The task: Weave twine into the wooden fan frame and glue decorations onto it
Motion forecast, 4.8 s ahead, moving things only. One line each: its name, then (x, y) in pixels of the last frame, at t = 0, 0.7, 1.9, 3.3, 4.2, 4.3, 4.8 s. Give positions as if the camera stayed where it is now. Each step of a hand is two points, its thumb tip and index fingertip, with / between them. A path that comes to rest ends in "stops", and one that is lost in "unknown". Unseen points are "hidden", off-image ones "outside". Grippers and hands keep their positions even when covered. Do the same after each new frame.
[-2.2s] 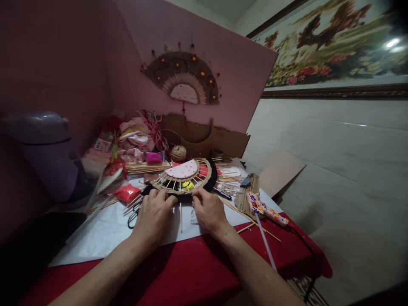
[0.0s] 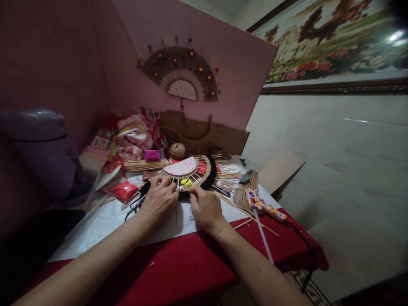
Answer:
floral patterned hot glue gun: (258, 203) (258, 203) (257, 198) hidden (291, 198) (270, 200) (200, 202)
brown cardboard strip: (244, 192) (244, 192) (244, 192) hidden (252, 218) stops
right hand: (193, 195)/(189, 193) (193, 194)/(189, 192) (265, 206)/(259, 192) unknown

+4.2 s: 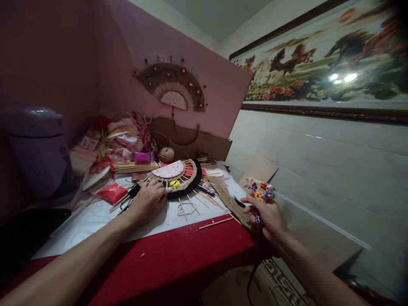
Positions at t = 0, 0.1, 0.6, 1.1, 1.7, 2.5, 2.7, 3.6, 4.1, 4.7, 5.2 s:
floral patterned hot glue gun: (260, 192) (244, 193) (188, 197) (182, 195) (181, 195) (181, 195) (181, 195) (225, 194) (245, 194) (240, 202) (242, 201)
brown cardboard strip: (229, 201) (229, 201) (229, 201) (229, 201) (229, 201) (229, 201) (229, 201) (229, 201) (229, 201) (227, 196) (226, 189)
right hand: (243, 194)/(247, 198) (232, 198)/(233, 204) (181, 199)/(185, 218) (175, 197)/(183, 212) stops

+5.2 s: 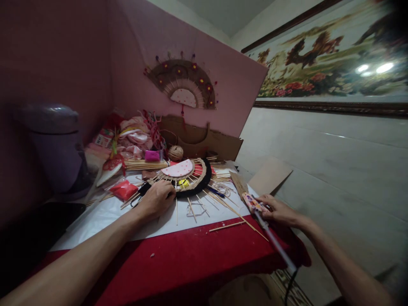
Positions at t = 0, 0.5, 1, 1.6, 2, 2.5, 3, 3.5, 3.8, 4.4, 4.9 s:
left hand: (173, 193)/(174, 198) (172, 193)/(174, 198) (173, 193)/(175, 198) (174, 196)/(175, 201) (173, 198)/(175, 203) (172, 195)/(175, 199) (173, 196)/(174, 201) (173, 196)/(175, 200) (173, 195)/(175, 200) (158, 181)/(163, 179) (158, 182)/(163, 180)
right hand: (260, 211)/(251, 202) (212, 200)/(210, 204) (182, 197)/(180, 195) (183, 199)/(179, 199) (184, 200)/(179, 200) (180, 199)/(180, 200) (182, 199)/(180, 201) (183, 198)/(178, 197) (183, 199)/(177, 200) stops

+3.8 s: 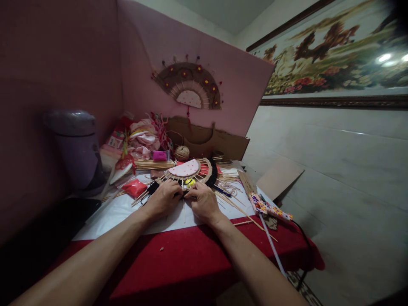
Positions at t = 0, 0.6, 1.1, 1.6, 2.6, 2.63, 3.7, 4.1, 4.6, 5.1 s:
wooden stick fan with black and twine weaving: (186, 177) (185, 177) (185, 177) (185, 177) (186, 177) (186, 177) (187, 177) (186, 177) (188, 176) (196, 166)
left hand: (181, 193)/(182, 198) (166, 179)/(170, 177) (166, 180)/(171, 178) (166, 181)/(171, 179) (175, 184)/(179, 185) (177, 185)/(179, 186) (181, 201)/(185, 194) (157, 183)/(157, 179) (161, 179)/(158, 177) (156, 170)/(152, 164)
right hand: (190, 197)/(184, 198) (190, 196)/(182, 199) (189, 197)/(183, 200) (190, 196)/(182, 198) (204, 185)/(193, 183) (205, 185)/(194, 182) (221, 178)/(211, 174) (208, 185)/(210, 185) (212, 186)/(208, 184) (218, 181)/(214, 177)

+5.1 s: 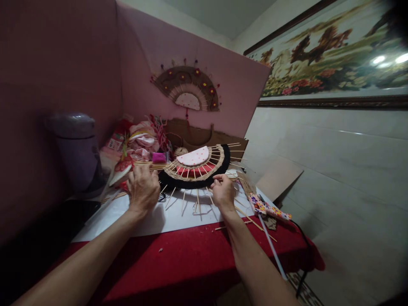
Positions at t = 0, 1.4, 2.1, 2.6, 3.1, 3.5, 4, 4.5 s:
wooden stick fan with black and twine weaving: (194, 167) (211, 147) (204, 149) (190, 155) (180, 164) (177, 171) (174, 163) (180, 159)
loose black yarn bundle: (139, 202) (139, 202) (158, 179) (143, 182) stops
left hand: (155, 171)/(151, 166) (155, 177)/(156, 167) (153, 179)/(157, 175) (180, 188)/(187, 177) (173, 179)/(179, 181) (171, 181)/(169, 180) (167, 175)/(170, 172) (165, 172)/(168, 172)
right hand: (216, 182)/(213, 178) (225, 171)/(224, 170) (221, 173)/(220, 172) (210, 176)/(209, 175) (198, 182)/(200, 181) (191, 188)/(195, 187) (217, 172)/(213, 176) (204, 177)/(200, 180)

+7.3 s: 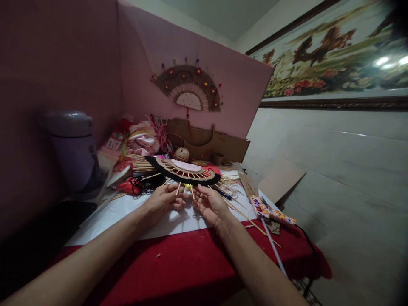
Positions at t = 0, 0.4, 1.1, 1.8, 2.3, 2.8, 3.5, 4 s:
wooden stick fan with black and twine weaving: (185, 172) (184, 173) (184, 176) (185, 178) stops
left hand: (187, 189)/(187, 192) (182, 195)/(181, 193) (167, 203)/(170, 205) (184, 191)/(186, 197) (185, 194)/(188, 197) (188, 196)/(190, 196) stops
right hand: (198, 185)/(196, 187) (195, 187)/(193, 197) (204, 185)/(203, 189) (204, 189)/(199, 191) (202, 196)/(196, 196) (196, 199)/(192, 194) (196, 196)/(195, 196) (194, 195)/(193, 196)

